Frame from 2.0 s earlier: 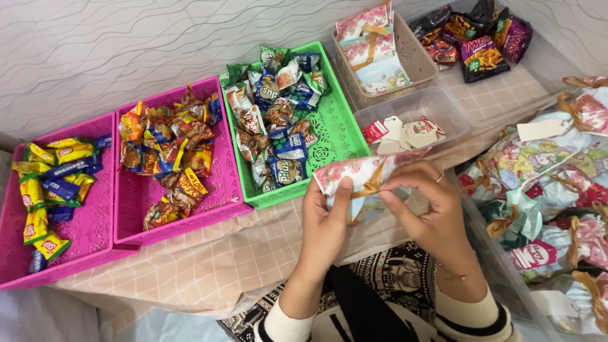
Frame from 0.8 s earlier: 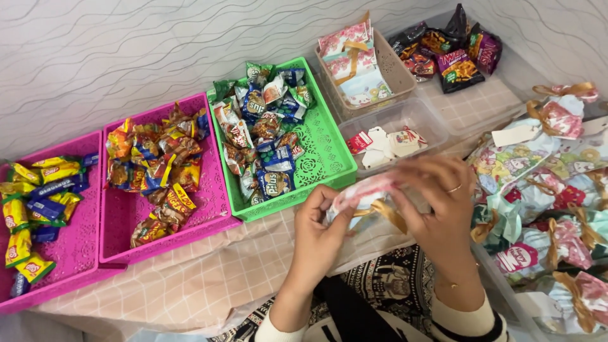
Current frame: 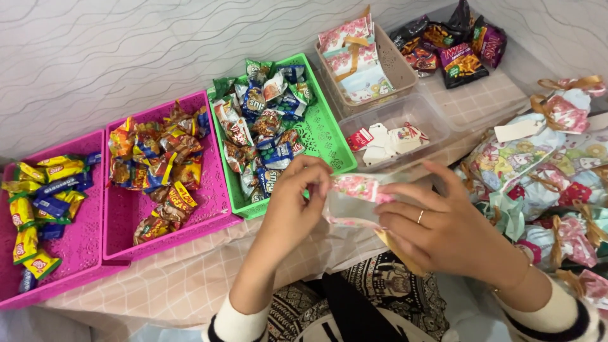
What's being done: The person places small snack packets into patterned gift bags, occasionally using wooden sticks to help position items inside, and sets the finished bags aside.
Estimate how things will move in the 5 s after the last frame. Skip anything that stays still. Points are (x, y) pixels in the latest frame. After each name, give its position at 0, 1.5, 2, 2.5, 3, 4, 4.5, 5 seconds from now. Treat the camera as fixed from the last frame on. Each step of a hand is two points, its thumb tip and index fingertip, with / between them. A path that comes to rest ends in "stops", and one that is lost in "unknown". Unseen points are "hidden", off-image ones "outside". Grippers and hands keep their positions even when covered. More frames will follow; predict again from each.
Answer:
floral gift bag with gold ribbon: (359, 198) (377, 83) (383, 83) (314, 90) (252, 165) (244, 183) (262, 192) (239, 189)
large red, black and silver snack packet: (421, 59) (421, 69) (437, 14) (349, 103) (288, 168) (301, 183) hidden hidden
left hand: (317, 193)/(324, 197) (354, 94)/(363, 62) (364, 94)/(372, 61) (323, 134)/(322, 90) (294, 190)/(263, 146) (295, 228)/(285, 186) (306, 262)/(307, 216) (240, 217)/(207, 160)
right hand: (388, 229)/(384, 223) (418, 89)/(423, 77) (442, 62)/(480, 20) (352, 127)/(364, 97) (309, 183)/(303, 164) (307, 210)/(312, 198) (316, 235)/(314, 240) (272, 176)/(274, 180)

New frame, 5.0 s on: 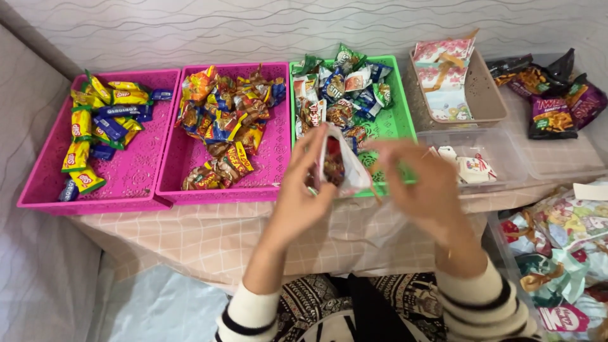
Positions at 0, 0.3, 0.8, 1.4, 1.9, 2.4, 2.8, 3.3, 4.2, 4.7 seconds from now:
floral gift bag with gold ribbon: (342, 163) (333, 154) (329, 154) (304, 165) (289, 169) (255, 152) (237, 165) (243, 175) (252, 176) (256, 168)
blue and green Pilus snack packet: hidden (356, 147) (367, 127) (333, 181) (294, 180) (257, 178) (229, 177) (232, 183) (241, 183) hidden
brown snack packet with yellow edge: (254, 109) (254, 109) (254, 109) (254, 109) (254, 109) (254, 109) (254, 109) (261, 114) (281, 141) (295, 188)
left hand: (329, 191)/(327, 125) (316, 177)/(312, 113) (317, 178)/(314, 113) (330, 191)/(338, 129) (327, 211)/(329, 153) (248, 196)/(234, 138) (239, 198)/(217, 146) (239, 212)/(230, 163) (258, 207)/(237, 163) (288, 222)/(276, 171)
right hand: (378, 161)/(376, 166) (354, 153)/(347, 137) (364, 135)/(376, 117) (342, 182)/(335, 183) (325, 201)/(329, 208) (262, 187)/(255, 179) (247, 148)/(254, 155) (266, 130)/(242, 110) (295, 176)/(307, 168) (292, 199)/(288, 191)

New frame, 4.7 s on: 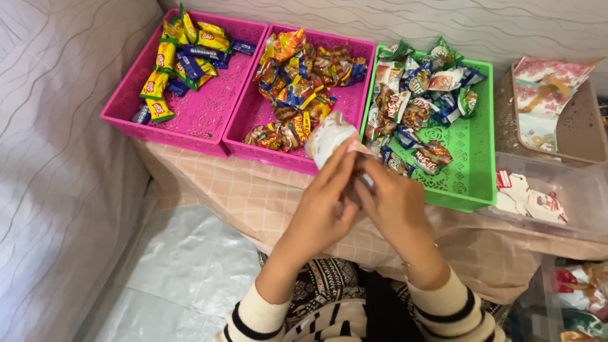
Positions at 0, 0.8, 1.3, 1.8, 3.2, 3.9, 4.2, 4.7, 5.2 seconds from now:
floral gift bag with gold ribbon: (333, 141) (244, 136) (109, 170) (126, 186) (298, 130) (361, 138) (383, 139) (420, 138) (431, 142)
brown snack packet with yellow edge: (362, 171) hidden hidden (138, 192) hidden hidden hidden hidden hidden
yellow and green Siip snack packet: (160, 109) (160, 109) (160, 109) (164, 107) hidden (348, 140) (367, 145) (402, 121) (416, 130)
left hand: (353, 201)/(359, 148) (241, 172)/(218, 119) (99, 197)/(56, 147) (109, 206)/(88, 169) (309, 175)/(320, 112) (329, 156)/(357, 152) (373, 172)/(354, 164) (377, 138)/(380, 127) (386, 146)/(388, 141)
right hand: (355, 180)/(354, 171) (262, 163)/(253, 159) (171, 129)/(158, 118) (160, 116)/(178, 130) (326, 168)/(328, 172) (389, 117)/(393, 117) (411, 111)/(417, 112) (469, 126)/(472, 116) (472, 131)/(475, 116)

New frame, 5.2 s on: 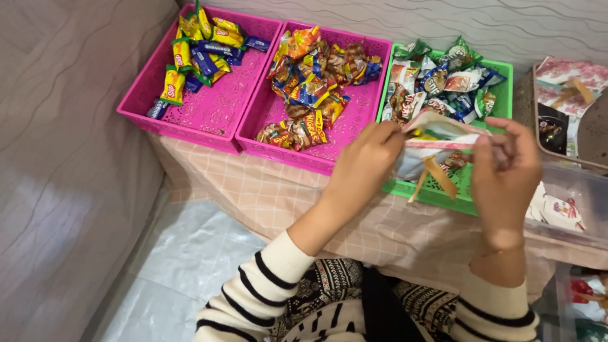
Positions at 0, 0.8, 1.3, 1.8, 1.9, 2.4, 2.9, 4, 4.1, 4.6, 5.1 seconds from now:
floral gift bag with gold ribbon: (439, 147) (437, 159) (426, 165) (424, 169) (431, 169) (430, 169) (420, 174) (420, 170) (418, 168) (417, 170) (414, 171)
yellow and green Siip snack packet: (425, 135) (423, 169) (419, 166) (419, 165) (421, 165) (423, 165) (419, 178) hidden hidden hidden hidden
left hand: (394, 150)/(395, 145) (409, 172)/(411, 177) (399, 176)/(405, 173) (399, 189)/(405, 183) (402, 186)/(406, 181) (416, 198)/(415, 183) (400, 195)/(386, 181) (420, 181)/(441, 200) (416, 195)/(432, 211) (414, 210)/(423, 205) (406, 226)/(402, 215)
right hand: (481, 138)/(486, 123) (431, 190)/(430, 173) (443, 196)/(430, 170) (400, 202)/(411, 194) (395, 210)/(406, 200) (424, 196)/(407, 209) (428, 217)/(413, 233) (422, 261)/(404, 270) (427, 259)/(409, 266) (428, 257)/(411, 234) (415, 233)/(416, 229)

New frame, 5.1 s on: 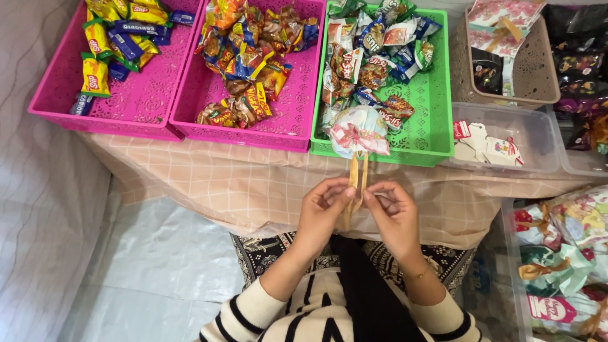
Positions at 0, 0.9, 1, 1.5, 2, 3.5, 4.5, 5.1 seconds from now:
left hand: (356, 188)/(352, 178) (369, 192)/(363, 186) (367, 192)/(361, 190) (363, 185)/(365, 191) (363, 190)/(366, 188) (340, 176)/(351, 171) (366, 187)/(365, 183) (366, 202)/(365, 195)
right hand: (367, 194)/(368, 189) (358, 203)/(356, 196) (360, 201)/(361, 195) (368, 194)/(365, 190) (372, 184)/(370, 174) (421, 180)/(432, 179) (427, 193)/(449, 173) (485, 127)/(474, 125)

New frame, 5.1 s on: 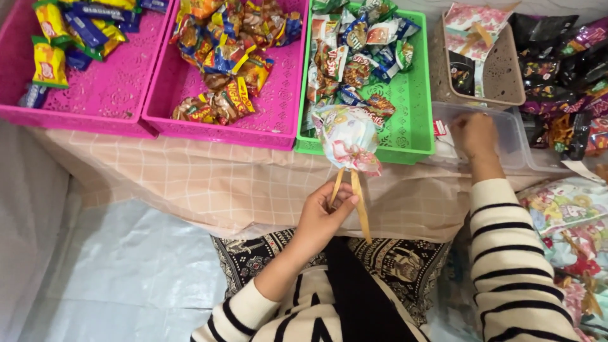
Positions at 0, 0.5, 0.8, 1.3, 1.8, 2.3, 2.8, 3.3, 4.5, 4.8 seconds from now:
floral gift bag with gold ribbon: (348, 138) (348, 135) (349, 136) (351, 138) (356, 138) (357, 139) (356, 139) (356, 139) (358, 140) (362, 140)
left hand: (357, 198)/(356, 191) (355, 196)/(356, 190) (362, 197)/(358, 189) (361, 199)/(362, 192) (366, 202)/(368, 192) (364, 199)/(366, 196) (359, 195)/(363, 193) (360, 197)/(363, 195) (343, 185)/(349, 191) (354, 188)/(361, 194)
right hand: (461, 125)/(450, 123) (495, 123)/(501, 122) (428, 186)/(434, 181) (371, 201)/(375, 194) (368, 206)/(368, 200) (367, 202)/(375, 195) (367, 201)/(369, 194) (370, 201)/(371, 197) (375, 214)/(369, 202) (385, 199)/(380, 194)

